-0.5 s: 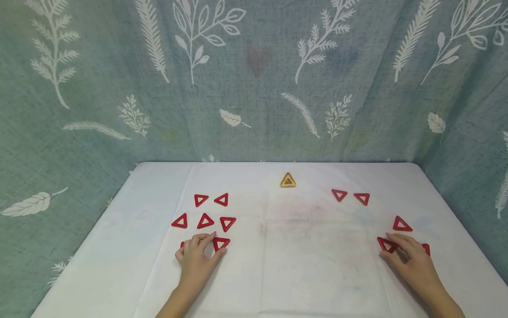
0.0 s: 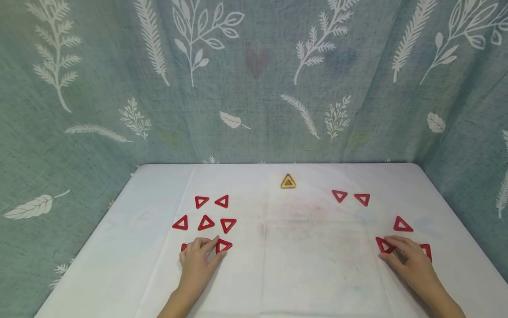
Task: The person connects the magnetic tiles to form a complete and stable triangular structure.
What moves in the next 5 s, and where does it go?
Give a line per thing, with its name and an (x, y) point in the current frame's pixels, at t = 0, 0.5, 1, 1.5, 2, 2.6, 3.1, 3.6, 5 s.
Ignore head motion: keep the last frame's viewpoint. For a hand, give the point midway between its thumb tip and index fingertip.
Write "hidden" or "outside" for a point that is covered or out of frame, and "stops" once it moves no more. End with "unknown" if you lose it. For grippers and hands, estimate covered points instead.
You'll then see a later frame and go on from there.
red triangular magnetic tile: (223, 246) (228, 247) (235, 250) (246, 246) (255, 244) (266, 240) (273, 236) (280, 233) (287, 232)
red triangular magnetic tile: (385, 246) (381, 248) (374, 250) (362, 247) (344, 243) (325, 239) (314, 237) (304, 234) (299, 232)
left hand: (214, 244) (219, 248) (229, 250) (238, 246) (246, 243) (256, 239) (264, 234) (270, 231) (276, 231)
right hand: (371, 246) (366, 248) (361, 249) (349, 246) (332, 242) (314, 239) (304, 237) (294, 234) (287, 231)

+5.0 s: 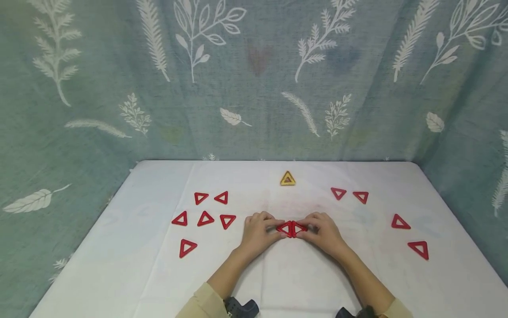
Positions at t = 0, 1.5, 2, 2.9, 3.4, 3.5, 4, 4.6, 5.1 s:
red triangular magnetic tile: (227, 220) (228, 220) (231, 222) (247, 228) (255, 230) (257, 231) (266, 234) (274, 236) (276, 235)
left hand: (275, 227) (218, 218) (220, 221) (236, 228) (245, 231) (246, 232) (255, 234) (263, 236) (265, 235)

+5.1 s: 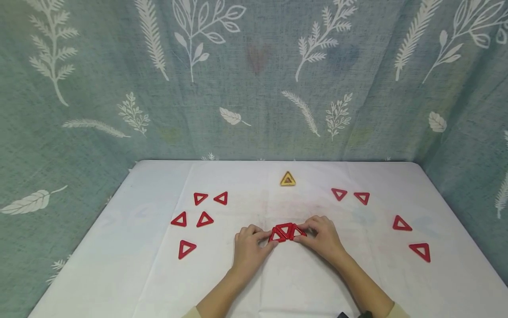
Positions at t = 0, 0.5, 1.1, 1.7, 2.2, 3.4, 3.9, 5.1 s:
red triangular magnetic tile: (187, 248) (187, 248) (187, 248) (187, 248) (187, 248) (211, 245) (236, 236) (270, 224)
left hand: (265, 236) (256, 239) (229, 247) (184, 240) (179, 245) (204, 244) (228, 236) (261, 222)

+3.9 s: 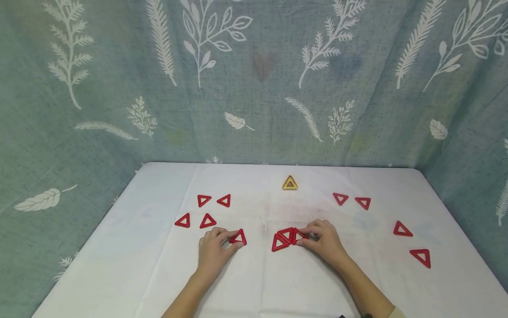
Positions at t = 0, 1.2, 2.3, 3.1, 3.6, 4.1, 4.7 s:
red triangular magnetic tile: (279, 244) (280, 247) (284, 250) (288, 252) stops
red triangular magnetic tile: (239, 238) (272, 227) (274, 230) stops
left hand: (230, 237) (263, 225) (265, 229) (269, 234) (269, 234) (262, 230) (263, 231)

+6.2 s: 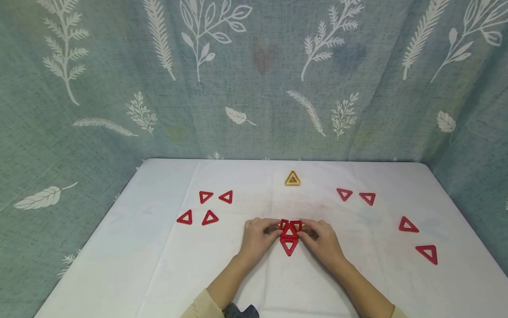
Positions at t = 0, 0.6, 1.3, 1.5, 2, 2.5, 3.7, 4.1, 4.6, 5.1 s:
red triangular magnetic tile: (297, 226) (294, 228) (293, 229) (293, 229) (293, 233) (294, 240) (292, 241) (292, 240) (291, 239) (291, 234)
red triangular magnetic tile: (289, 246) (286, 244) (286, 244) (286, 245) (281, 247) (278, 245) (286, 237) (286, 235) (287, 234) (286, 230)
red triangular magnetic tile: (283, 225) (286, 227) (287, 228) (286, 228) (286, 231) (287, 235) (289, 234) (290, 233) stops
left hand: (272, 226) (274, 227) (275, 229) (275, 229) (272, 229) (264, 244) (274, 236) (275, 236) (276, 236) (275, 232)
right hand: (288, 227) (285, 230) (284, 234) (284, 234) (282, 234) (283, 238) (284, 241) (284, 241) (284, 241) (285, 235)

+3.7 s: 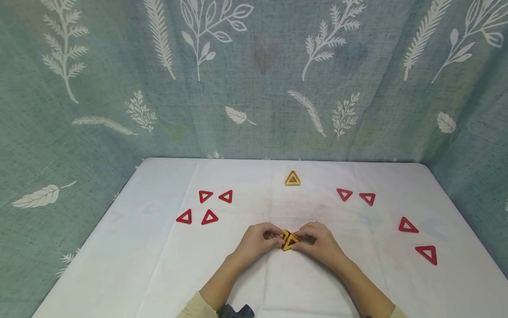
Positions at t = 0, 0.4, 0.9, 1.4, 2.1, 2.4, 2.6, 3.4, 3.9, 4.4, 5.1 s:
red triangular magnetic tile: (291, 242) (290, 240) (289, 239) (290, 235) (293, 214) (294, 204) (294, 199) (295, 194) stops
red triangular magnetic tile: (291, 241) (291, 240) (290, 239) (291, 235) (294, 213) (295, 203) (295, 198) (295, 193) stops
red triangular magnetic tile: (285, 238) (286, 236) (286, 235) (286, 230) (291, 211) (292, 201) (291, 196) (292, 191) stops
red triangular magnetic tile: (289, 234) (290, 233) (291, 233) (291, 230) (295, 211) (296, 201) (296, 196) (297, 191) stops
left hand: (273, 237) (275, 236) (275, 237) (274, 232) (278, 213) (279, 203) (280, 197) (278, 193) (264, 202) (242, 214) (203, 216)
right hand: (283, 241) (284, 241) (284, 241) (284, 236) (286, 216) (288, 204) (289, 199) (293, 192) (306, 193) (328, 197) (338, 193)

